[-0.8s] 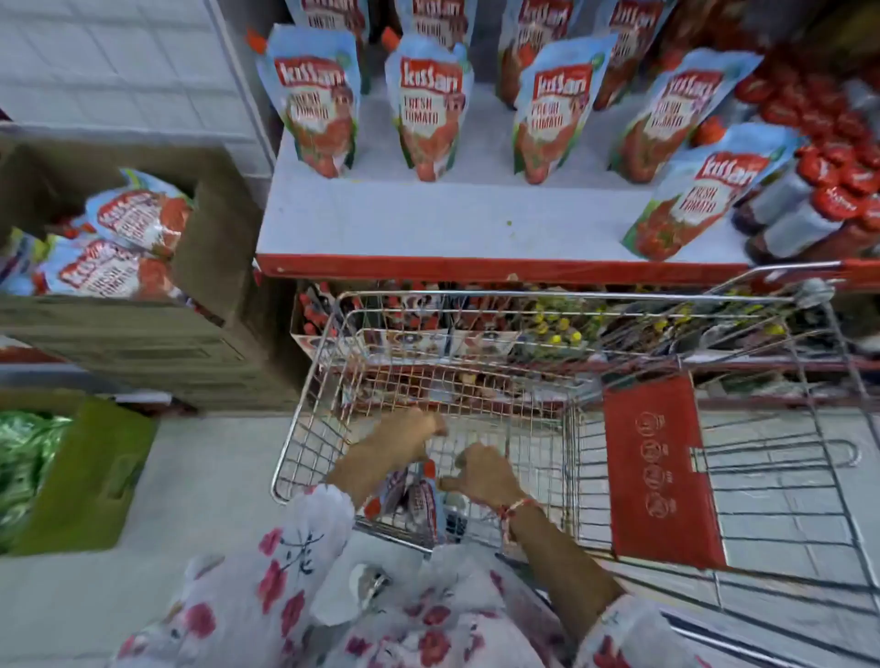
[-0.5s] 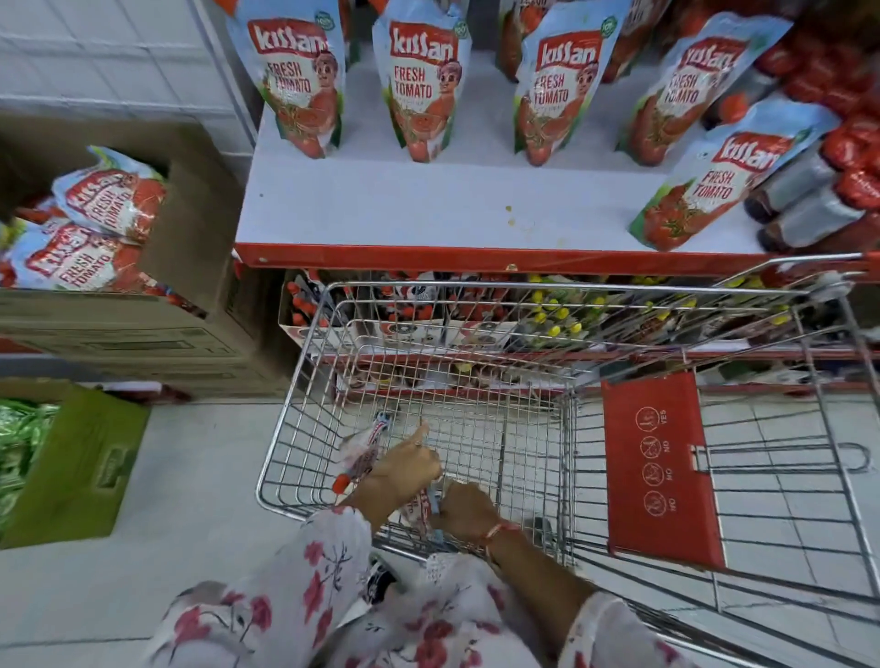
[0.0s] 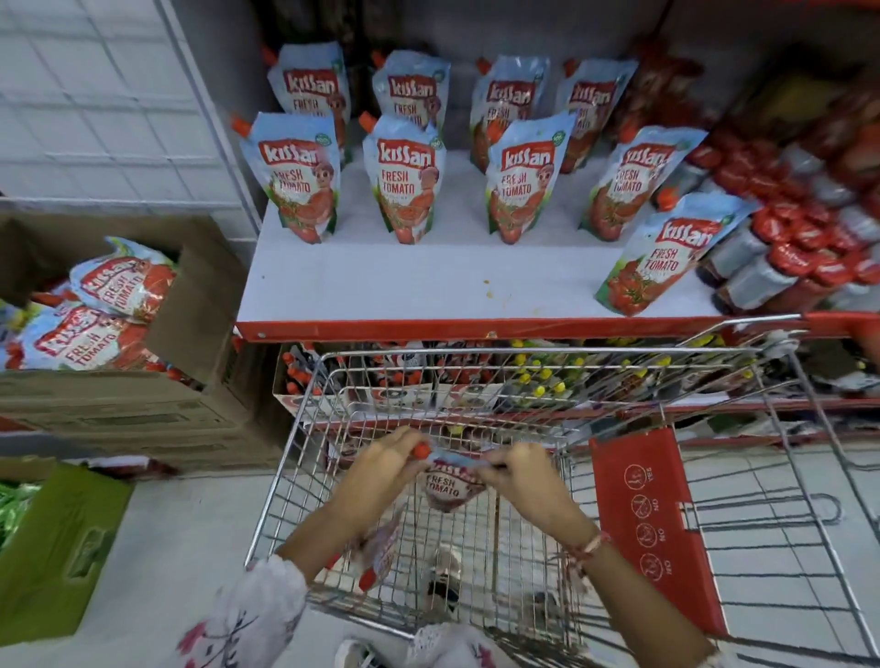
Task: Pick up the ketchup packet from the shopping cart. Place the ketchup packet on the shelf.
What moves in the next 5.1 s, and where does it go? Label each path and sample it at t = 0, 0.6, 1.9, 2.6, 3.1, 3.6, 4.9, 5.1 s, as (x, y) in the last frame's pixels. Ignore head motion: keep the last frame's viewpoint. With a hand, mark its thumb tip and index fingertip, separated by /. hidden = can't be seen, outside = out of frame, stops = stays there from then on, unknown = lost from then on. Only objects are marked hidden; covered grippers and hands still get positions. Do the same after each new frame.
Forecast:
Kissan ketchup pouch: (451, 479) (545, 244) (545, 262) stops
Kissan ketchup pouch: (381, 545) (381, 545) (381, 545) (438, 509) (430, 495) (438, 472) (411, 252) (405, 249)
left hand: (429, 456)/(434, 440) (521, 199)/(512, 187) (434, 421)/(430, 419) (426, 508)/(428, 490) (433, 500)/(431, 502) (413, 473)/(428, 462) (396, 242)/(387, 218) (382, 286)/(362, 255)
right hand: (475, 467)/(478, 473) (588, 193)/(599, 185) (488, 438)/(485, 445) (452, 478)/(464, 481) (430, 468)/(426, 486) (466, 465)/(472, 423) (453, 227)/(455, 203) (450, 249)/(454, 203)

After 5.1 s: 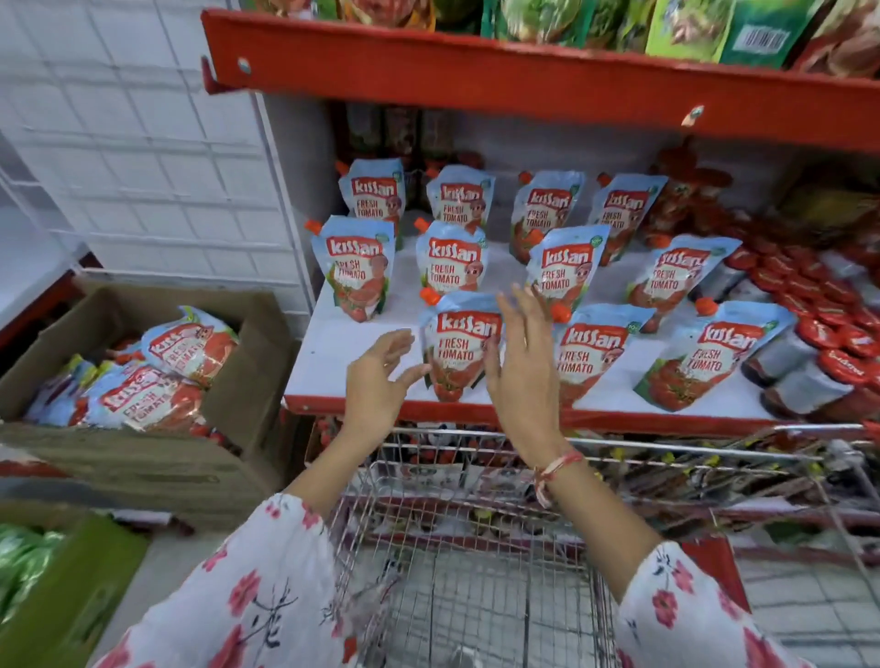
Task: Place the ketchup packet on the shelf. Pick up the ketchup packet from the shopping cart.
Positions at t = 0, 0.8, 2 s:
Kissan ketchup pouch: hidden (376, 603) (336, 333)
left hand: (428, 363)/(411, 332) (344, 608)/(346, 597) (302, 303)/(305, 285)
right hand: (497, 334)/(503, 292) (402, 570)/(389, 557) (364, 290)/(361, 283)

